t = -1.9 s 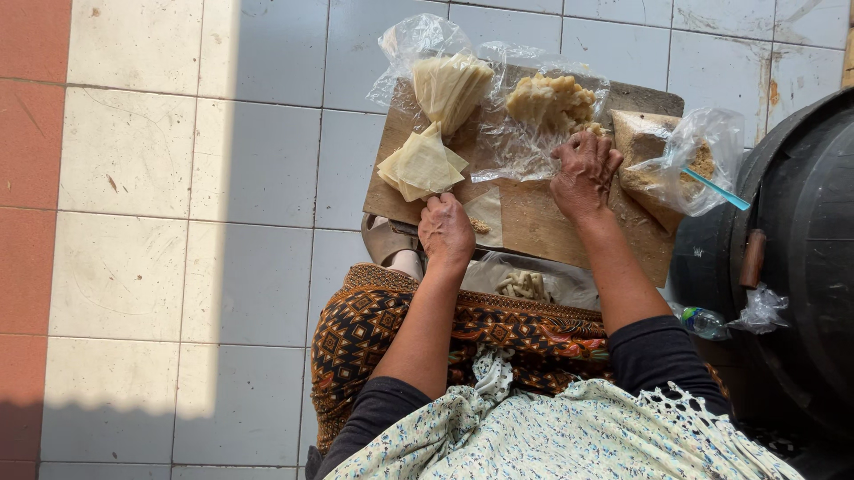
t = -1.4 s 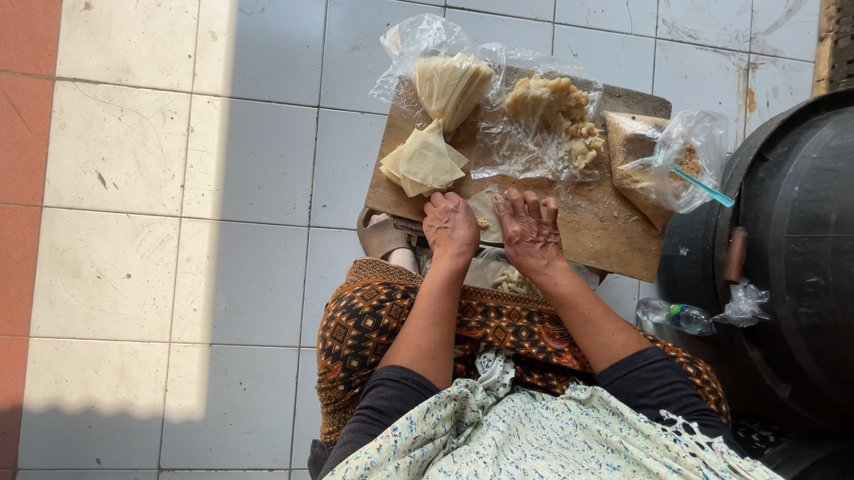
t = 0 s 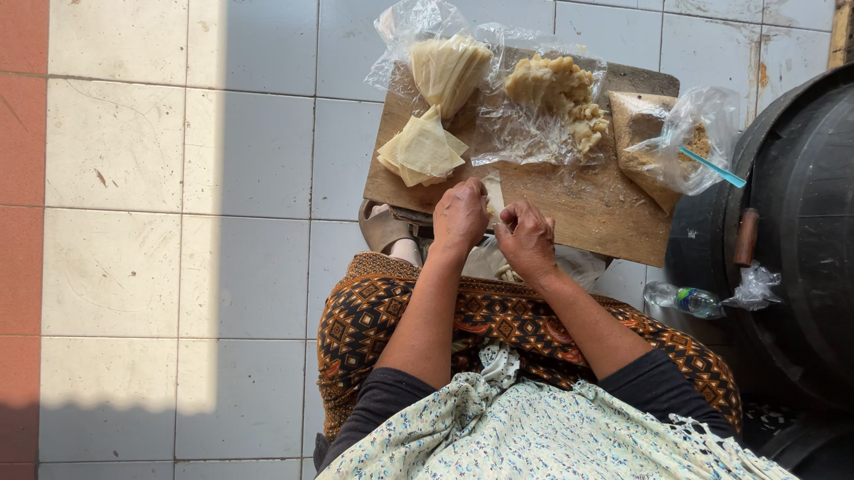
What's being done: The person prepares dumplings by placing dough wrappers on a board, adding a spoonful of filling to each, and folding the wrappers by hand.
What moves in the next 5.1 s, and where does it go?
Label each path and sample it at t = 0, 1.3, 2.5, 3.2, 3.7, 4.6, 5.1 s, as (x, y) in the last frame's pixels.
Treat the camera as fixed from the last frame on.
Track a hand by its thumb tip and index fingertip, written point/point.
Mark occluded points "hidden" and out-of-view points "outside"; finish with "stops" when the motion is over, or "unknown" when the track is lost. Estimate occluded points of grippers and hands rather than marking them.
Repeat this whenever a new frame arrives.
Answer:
thin dough wrapper: (492, 200) (495, 194) (497, 197) (499, 196) (498, 193) (498, 182) (499, 175)
left hand: (484, 197)/(480, 194) (484, 207)/(485, 208) (482, 210)/(484, 205) (484, 208)/(482, 201) (486, 210)/(486, 205) (491, 204)/(486, 188) (480, 192)/(483, 170)
right hand: (498, 227)/(505, 220) (501, 220)/(496, 210) (503, 225)/(502, 213) (503, 215)/(504, 211) (503, 208)/(504, 201) (498, 206)/(507, 172) (501, 187)/(511, 171)

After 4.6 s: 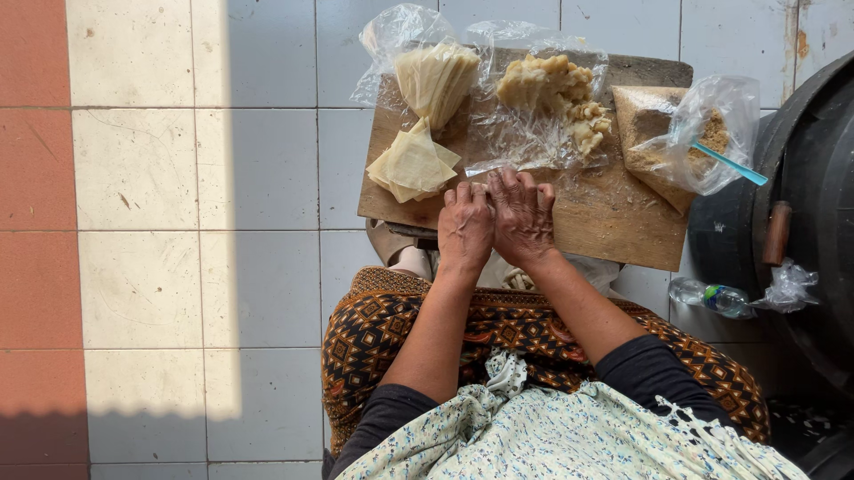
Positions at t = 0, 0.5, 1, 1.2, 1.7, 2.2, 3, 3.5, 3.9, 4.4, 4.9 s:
thin dough wrapper: (489, 184) (488, 177) (553, 225) hidden hidden hidden hidden hidden hidden hidden hidden
small stack of dough wrappers: (416, 163) (416, 163) (418, 150) (422, 153) (436, 152) (482, 192) (448, 181) (446, 182) (475, 196) (503, 200) (500, 199)
thin dough wrapper: hidden hidden hidden hidden hidden hidden (499, 204) (502, 211) (514, 220) stops
left hand: (482, 207)/(477, 191) (468, 197)/(471, 174) (441, 170)/(441, 159) (412, 164)/(411, 157) (391, 164)/(391, 160) (456, 168)/(467, 178) (464, 177)/(450, 186) (467, 173)/(453, 184) (477, 181)/(463, 189) (517, 209)/(510, 197) (503, 194)/(502, 189)
right hand: (490, 208)/(496, 174) (492, 189)/(501, 173) (552, 227)/(553, 220) (467, 200)/(467, 178) (451, 153)/(449, 145) (480, 221)/(472, 198) (498, 236)/(499, 204) (526, 198)/(522, 183) (492, 222)/(498, 201) (522, 211)/(515, 205) (548, 198)/(542, 196)

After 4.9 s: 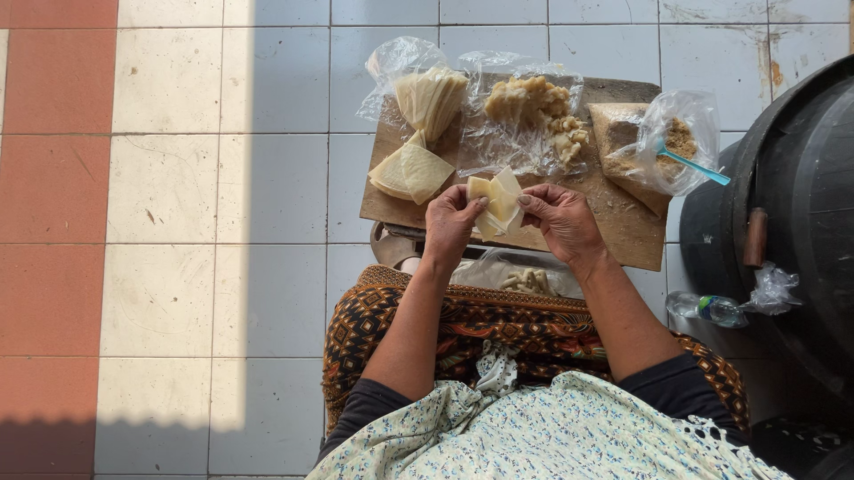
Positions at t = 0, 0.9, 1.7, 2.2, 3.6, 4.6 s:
small stack of dough wrappers: (486, 204) (490, 206) (460, 197) (488, 208) (486, 206) (527, 226)
thin dough wrapper: (507, 192) (519, 198) (542, 197) (526, 202) (539, 194) (539, 194)
thin dough wrapper: hidden hidden hidden hidden (606, 179) (584, 208)
left hand: (486, 197)/(486, 193) (489, 197)/(488, 194) (459, 184)/(454, 184) (494, 196)/(488, 198) (480, 199)/(480, 196) (519, 214)/(527, 220)
right hand: (527, 200)/(522, 199) (543, 195)/(539, 194) (542, 214)/(545, 203) (519, 223)/(526, 212) (614, 183)/(616, 180) (542, 230)/(539, 224)

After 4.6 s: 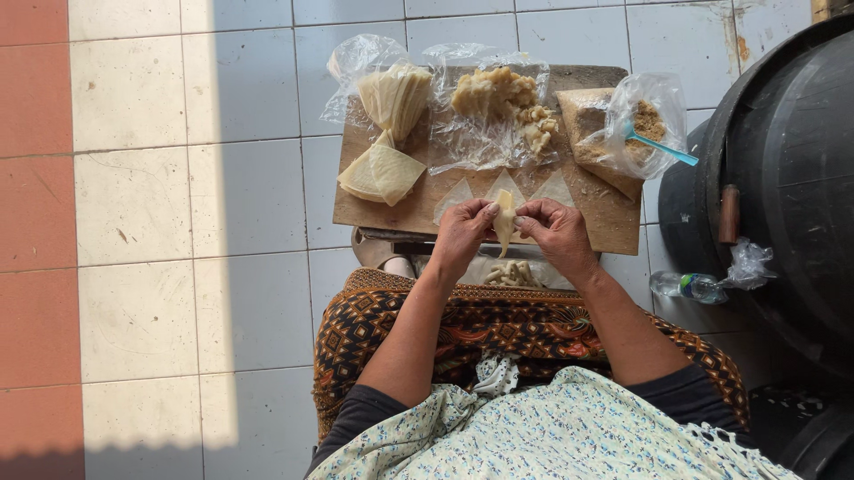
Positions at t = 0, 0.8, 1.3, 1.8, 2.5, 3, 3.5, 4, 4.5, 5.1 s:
small stack of dough wrappers: (504, 217) (508, 214) (504, 211) (479, 197) (430, 178) (368, 176) stops
thin dough wrapper: hidden hidden (540, 201) (611, 207) (591, 211) (571, 208) stops
left hand: (495, 206)/(504, 212) (517, 218)/(506, 211) (495, 209)/(493, 206) (477, 195)/(475, 188) (426, 173)/(416, 164) (351, 178)/(328, 174) (432, 213)/(430, 199) (439, 225)/(441, 214) (440, 227)/(439, 209) (441, 228)/(442, 216)
right hand: (519, 220)/(516, 215) (527, 215)/(518, 210) (569, 190)/(558, 186) (607, 209)/(606, 201) (609, 230)/(600, 221) (519, 147)/(490, 117) (517, 150)/(507, 141) (476, 203)/(459, 177) (484, 191)/(465, 185) (514, 155)/(510, 151)

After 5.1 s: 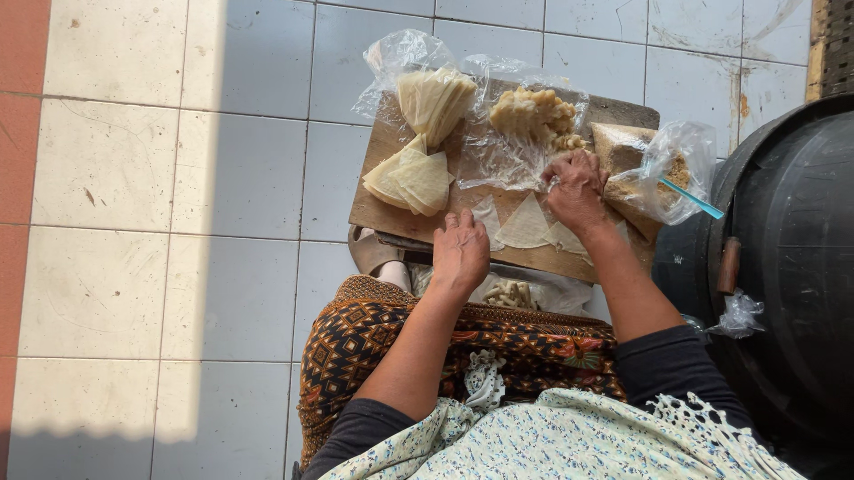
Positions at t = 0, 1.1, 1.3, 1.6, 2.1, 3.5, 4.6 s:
left hand: (473, 246)/(474, 234) (501, 249)/(501, 240) (501, 252)/(500, 247) (533, 261)/(542, 243) (545, 257)/(545, 244) (571, 282)/(571, 271) (570, 279)/(576, 266)
right hand: (548, 186)/(545, 181) (550, 224)/(531, 213) (597, 222)/(581, 210) (591, 242)/(573, 207) (593, 230)/(581, 204) (609, 255)/(608, 227) (624, 259)/(607, 231)

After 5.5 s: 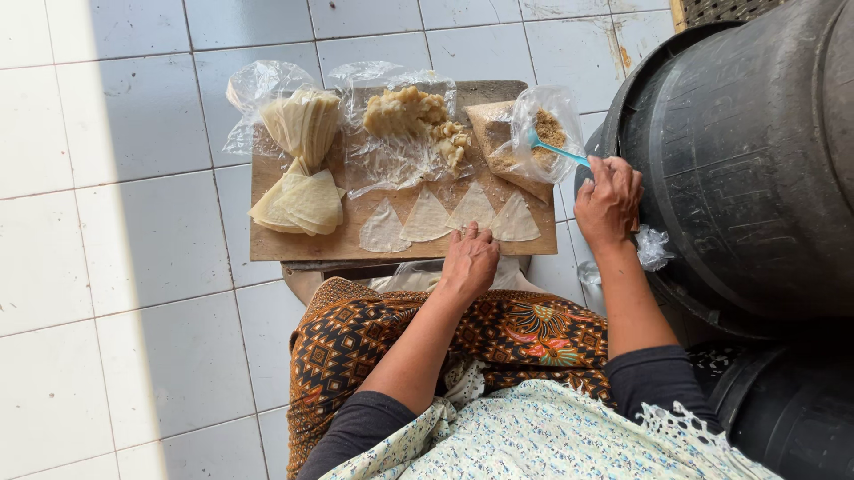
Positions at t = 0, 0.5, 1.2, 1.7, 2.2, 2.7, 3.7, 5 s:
blue plastic spoon: (559, 152) (539, 153) (551, 161) (579, 158) (577, 199) (557, 222) (559, 220) (510, 215)
left hand: (487, 259)/(490, 253) (482, 246)/(488, 237) (487, 250)/(485, 234) (483, 250)/(482, 235) (472, 237)/(470, 217) (470, 234)/(467, 213) (470, 234)/(466, 213) (450, 219)/(441, 195)
right hand: (588, 186)/(587, 164) (563, 162)/(565, 149) (564, 170)/(560, 159) (590, 174)/(590, 162) (594, 209)/(592, 199) (577, 228)/(571, 218) (578, 224)/(575, 219) (541, 217)/(537, 208)

